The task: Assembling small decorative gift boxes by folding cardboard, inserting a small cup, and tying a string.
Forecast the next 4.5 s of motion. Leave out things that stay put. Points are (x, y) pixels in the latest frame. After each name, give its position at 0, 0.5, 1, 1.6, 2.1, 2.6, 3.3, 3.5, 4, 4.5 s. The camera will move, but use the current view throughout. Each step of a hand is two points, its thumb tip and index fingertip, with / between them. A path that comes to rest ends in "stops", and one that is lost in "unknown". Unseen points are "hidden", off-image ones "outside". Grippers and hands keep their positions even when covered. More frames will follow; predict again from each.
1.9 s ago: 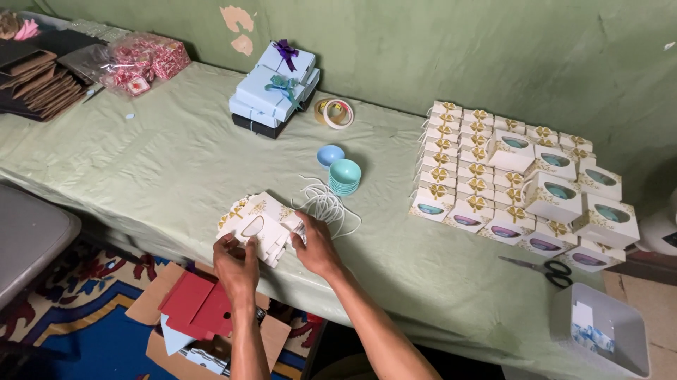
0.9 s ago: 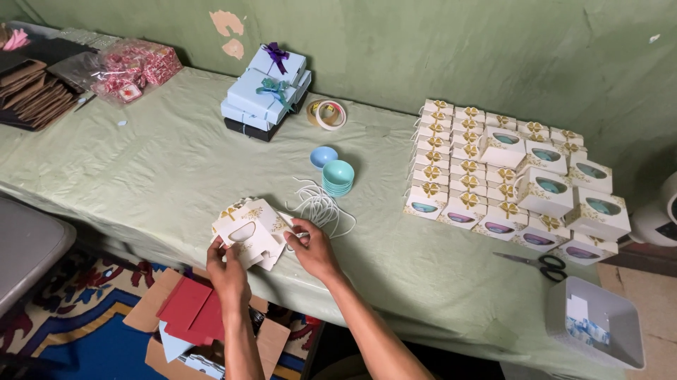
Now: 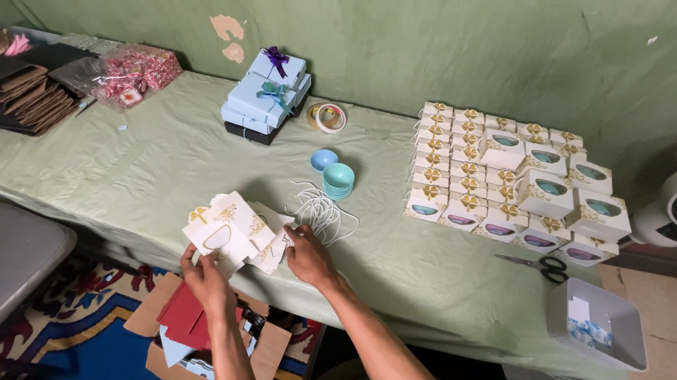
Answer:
white cardboard gift box with gold print: (224, 233) (335, 227) (435, 252) (465, 274) (462, 270) (453, 263) (456, 256) (456, 253) (462, 256) (460, 259)
left hand: (201, 254)/(196, 245) (320, 243)/(307, 231) (433, 286)/(429, 288) (478, 322)/(442, 234) (476, 299)/(442, 238) (462, 277)/(450, 254) (467, 260)/(460, 254) (463, 264)/(447, 236) (464, 266)/(439, 223) (460, 266)/(460, 241)
right hand: (291, 247)/(286, 225) (358, 255)/(373, 223) (466, 254)/(473, 228) (483, 265)/(475, 246) (480, 250)/(476, 238) (474, 270)/(482, 243) (458, 272)/(468, 248) (455, 272)/(471, 244) (462, 274)/(487, 240) (473, 272)/(489, 241)

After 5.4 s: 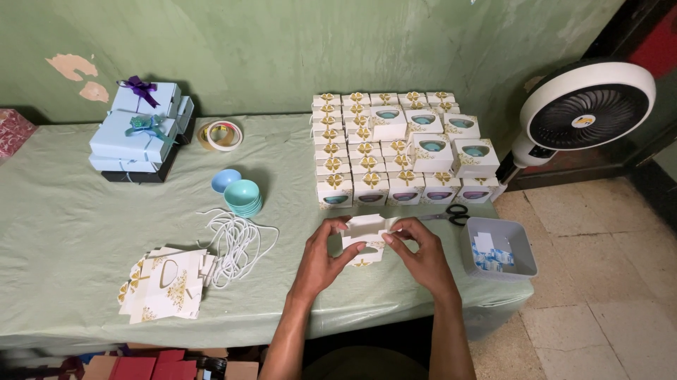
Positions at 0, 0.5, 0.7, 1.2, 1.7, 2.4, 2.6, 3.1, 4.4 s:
left hand: (364, 246)/(346, 230) (349, 234)/(350, 227) (351, 233)/(348, 227) (349, 233)/(347, 227) (348, 233)/(348, 225) (348, 231)/(350, 219) (356, 234)/(357, 221) (358, 244)/(355, 242) (364, 239)/(366, 218)
right hand: (386, 239)/(391, 229) (382, 240)/(386, 231) (381, 239)/(387, 235) (378, 240)/(385, 232) (379, 237)/(382, 228) (380, 246)/(376, 236) (381, 247)/(378, 237) (380, 247)/(375, 237) (389, 227)/(385, 216)

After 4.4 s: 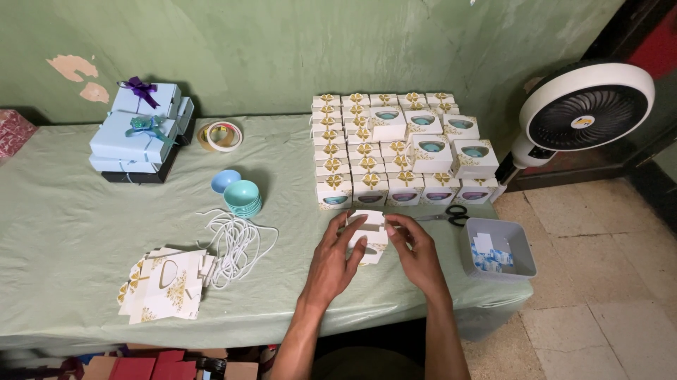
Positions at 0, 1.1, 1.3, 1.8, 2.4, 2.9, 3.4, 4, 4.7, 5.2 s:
left hand: (364, 239)/(365, 218) (366, 240)/(370, 228) (367, 241)/(371, 232) (367, 242)/(373, 233) (369, 244)/(375, 237) (371, 246)/(378, 237) (372, 247)/(378, 237) (372, 247)/(377, 237) (371, 248)/(355, 224) (354, 231)/(365, 224)
right hand: (389, 227)/(384, 216) (381, 230)/(384, 219) (381, 232)/(386, 221) (381, 232)/(378, 218) (381, 231)/(382, 223) (388, 229)/(391, 226) (385, 232)/(381, 228) (385, 234)/(396, 226) (370, 259)/(375, 219) (368, 256)/(367, 234)

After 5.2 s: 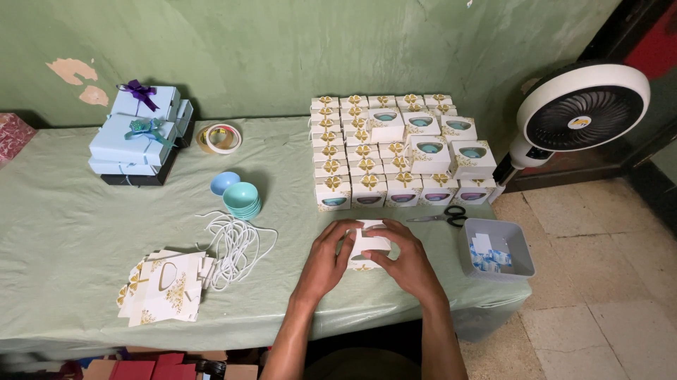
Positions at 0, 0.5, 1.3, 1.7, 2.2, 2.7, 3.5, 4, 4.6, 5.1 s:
left hand: (353, 231)/(363, 225) (359, 234)/(365, 230) (357, 234)/(362, 231) (360, 248)/(364, 230) (351, 234)/(354, 226) (349, 225)/(344, 216) (381, 260)/(357, 228) (373, 265)/(349, 219) (366, 276)/(366, 222) (365, 279)/(370, 226)
right hand: (366, 257)/(365, 234) (365, 259)/(365, 239) (365, 261)/(364, 242) (366, 258)/(366, 230) (366, 258)/(369, 234) (375, 238)/(381, 220) (373, 238)/(375, 225) (365, 240)/(366, 228) (368, 250)/(366, 228) (370, 252)/(371, 238)

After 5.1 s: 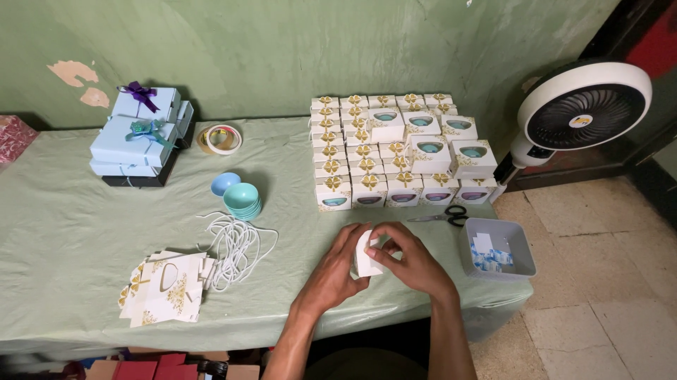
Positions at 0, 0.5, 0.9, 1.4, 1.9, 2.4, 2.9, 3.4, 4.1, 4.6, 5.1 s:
right hand: (370, 252)/(371, 238) (366, 261)/(369, 242) (368, 262)/(372, 247) (372, 252)/(377, 250) (371, 248)/(374, 240) (373, 248)/(374, 239) (370, 250)/(370, 236) (371, 244)/(374, 229) (374, 239)/(374, 232) (377, 244)/(376, 237) (379, 245)/(377, 240)

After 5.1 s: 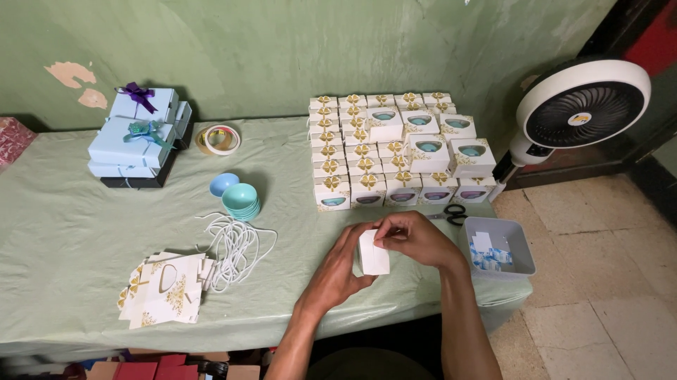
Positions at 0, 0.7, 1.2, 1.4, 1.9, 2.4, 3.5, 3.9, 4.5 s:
white cardboard gift box with gold print: (373, 252) (378, 256) (374, 252) (375, 252) (376, 254) (375, 250) (369, 239) (366, 240) (367, 234)
left hand: (374, 280)/(374, 225) (377, 283)/(379, 227) (374, 278)/(374, 224) (373, 278)/(375, 225) (375, 281)/(377, 226) (375, 276)/(375, 224) (384, 263)/(353, 230) (358, 265)/(354, 253) (357, 259)/(343, 240)
right hand: (377, 244)/(375, 238) (380, 248)/(379, 243) (376, 241)/(374, 235) (377, 241)/(376, 237) (381, 243)/(378, 240) (374, 239)/(377, 224) (376, 252)/(378, 237) (376, 267)/(374, 253) (378, 257)/(384, 245)

